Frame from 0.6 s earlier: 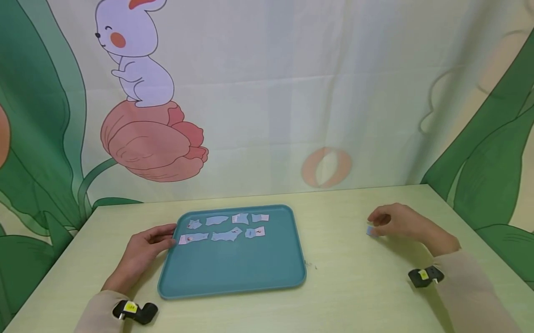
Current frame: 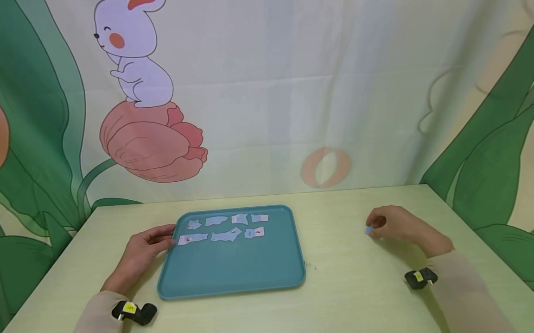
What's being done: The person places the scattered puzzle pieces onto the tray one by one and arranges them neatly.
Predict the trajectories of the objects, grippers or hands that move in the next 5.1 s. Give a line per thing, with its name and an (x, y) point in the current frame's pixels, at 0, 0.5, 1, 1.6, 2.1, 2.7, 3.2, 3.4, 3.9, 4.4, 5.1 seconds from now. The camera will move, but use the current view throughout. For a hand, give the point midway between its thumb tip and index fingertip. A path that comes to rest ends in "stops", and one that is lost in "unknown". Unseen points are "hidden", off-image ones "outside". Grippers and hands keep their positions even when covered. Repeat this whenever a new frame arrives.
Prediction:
small light blue puzzle piece: (369, 229) (368, 229) (366, 227) (345, 225) (315, 222) (286, 218) (279, 218) (278, 218) (277, 222) (277, 228) (278, 230)
right hand: (360, 226) (359, 225) (356, 223) (337, 222) (310, 218) (283, 213) (277, 213) (277, 213) (275, 217) (276, 221) (280, 224)

